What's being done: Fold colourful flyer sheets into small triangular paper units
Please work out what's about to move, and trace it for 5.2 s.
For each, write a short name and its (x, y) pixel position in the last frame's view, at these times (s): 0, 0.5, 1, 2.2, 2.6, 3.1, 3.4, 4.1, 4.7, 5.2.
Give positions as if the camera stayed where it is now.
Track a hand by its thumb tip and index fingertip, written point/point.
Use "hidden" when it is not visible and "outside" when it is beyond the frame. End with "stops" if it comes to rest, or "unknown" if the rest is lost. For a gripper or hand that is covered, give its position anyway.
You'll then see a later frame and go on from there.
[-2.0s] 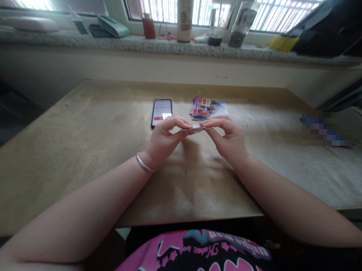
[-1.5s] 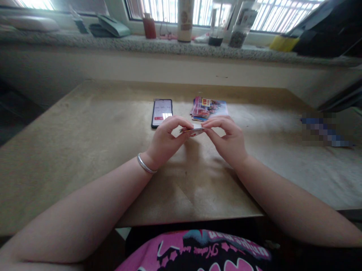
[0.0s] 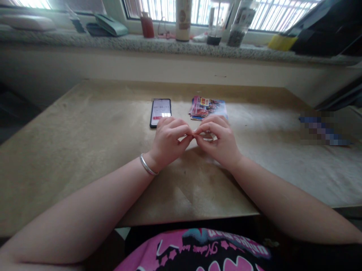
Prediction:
folded white and colourful flyer sheet: (196, 135) (195, 135) (196, 137) (198, 131) (197, 123) (195, 117) (196, 118) (195, 123) stops
left hand: (194, 134)/(189, 139) (195, 135)/(189, 139) (200, 138)/(192, 141) (194, 134)/(187, 139) (190, 130)/(185, 132) (182, 124)/(183, 122) (186, 126)/(186, 126) (182, 132)/(175, 127) (185, 132)/(186, 126) (187, 132)/(187, 127)
right hand: (196, 135)/(197, 136) (198, 136)/(196, 137) (202, 137)/(200, 138) (209, 134)/(208, 136) (215, 126)/(212, 126) (206, 121)/(212, 123) (205, 122)/(210, 127) (203, 130)/(213, 129) (204, 130)/(214, 125) (202, 132)/(211, 125)

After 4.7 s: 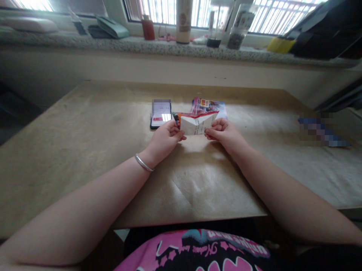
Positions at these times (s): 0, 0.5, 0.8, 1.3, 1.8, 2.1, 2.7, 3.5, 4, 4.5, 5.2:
folded white and colourful flyer sheet: (195, 124) (196, 127) (198, 128) (196, 126) (192, 126) (193, 126) (193, 128) (193, 128) (194, 130) (194, 132) (193, 134)
left hand: (185, 133)/(186, 127) (187, 133)/(187, 129) (190, 134)/(189, 131) (192, 131)/(188, 128) (195, 133)/(190, 129) (194, 138)/(191, 130) (194, 142)/(194, 133) (192, 142)/(195, 134) (196, 135)/(190, 135) (197, 134)/(190, 134) (194, 131)/(190, 131)
right hand: (204, 131)/(214, 126) (202, 133)/(211, 126) (200, 135)/(209, 128) (199, 134)/(203, 130) (196, 133)/(204, 135) (193, 136)/(197, 132) (193, 143)/(193, 136) (191, 139)/(192, 134) (193, 134)/(195, 135) stops

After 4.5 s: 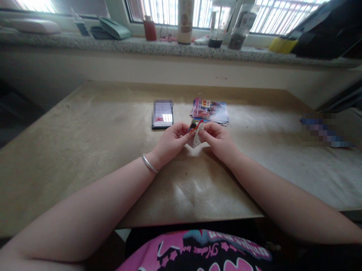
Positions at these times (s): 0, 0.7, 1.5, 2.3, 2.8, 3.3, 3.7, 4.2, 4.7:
left hand: (198, 134)/(191, 134) (195, 131)/(192, 131) (192, 135)/(193, 134) (192, 135)/(194, 135) (195, 135)/(196, 133) (199, 135)/(200, 129) (193, 138)/(197, 123) (190, 139)/(194, 126) (189, 141)/(190, 133)

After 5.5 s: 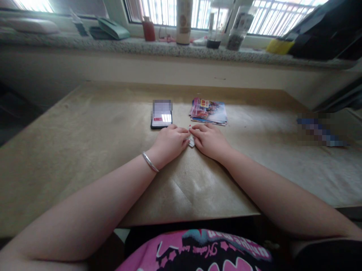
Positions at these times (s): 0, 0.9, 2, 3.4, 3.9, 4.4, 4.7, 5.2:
left hand: (189, 141)/(189, 136) (188, 139)/(189, 141) (187, 152)/(190, 140) (181, 147)/(191, 141) (181, 144)/(187, 142) (184, 149)/(192, 148) (183, 144)/(190, 139) (184, 144)/(186, 143)
right hand: (194, 137)/(188, 131) (188, 144)/(189, 127) (199, 147)/(189, 142) (192, 136)/(187, 128) (198, 142)/(195, 141) (195, 147)/(196, 137) (197, 146)/(194, 139) (195, 147)/(195, 147)

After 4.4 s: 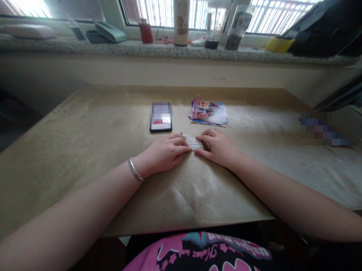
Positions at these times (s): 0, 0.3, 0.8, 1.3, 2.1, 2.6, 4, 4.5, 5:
left hand: (184, 153)/(193, 152) (184, 149)/(190, 143) (185, 148)/(186, 147) (190, 149)/(185, 149) (186, 146)/(187, 143) (187, 145)/(183, 147) (177, 145)/(177, 146) (183, 149)/(183, 147) (184, 146)/(185, 146)
right hand: (196, 150)/(196, 140) (197, 150)/(195, 142) (196, 150)/(196, 150) (200, 144)/(198, 145) (198, 145)/(197, 141) (198, 145)/(198, 146) (204, 145)/(204, 146) (204, 145)/(204, 147) (202, 141)/(202, 142)

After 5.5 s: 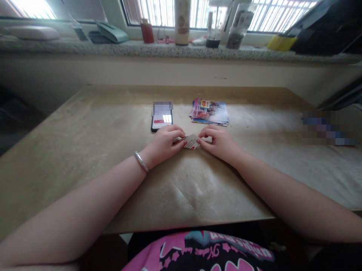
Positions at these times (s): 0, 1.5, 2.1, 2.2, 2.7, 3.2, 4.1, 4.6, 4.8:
left hand: (185, 141)/(185, 142) (185, 145)/(186, 147) (181, 147)/(182, 148) (181, 148)/(181, 149) (178, 147)/(179, 150) (174, 147)/(178, 150) (178, 141)/(179, 142) (185, 152)/(193, 145) (186, 152)/(193, 146)
right hand: (199, 141)/(199, 142) (198, 143)/(197, 145) (199, 145)/(196, 147) (199, 145)/(197, 147) (203, 145)/(199, 148) (209, 141)/(205, 143) (197, 150)/(191, 147) (196, 149)/(192, 144) (196, 146)/(191, 140)

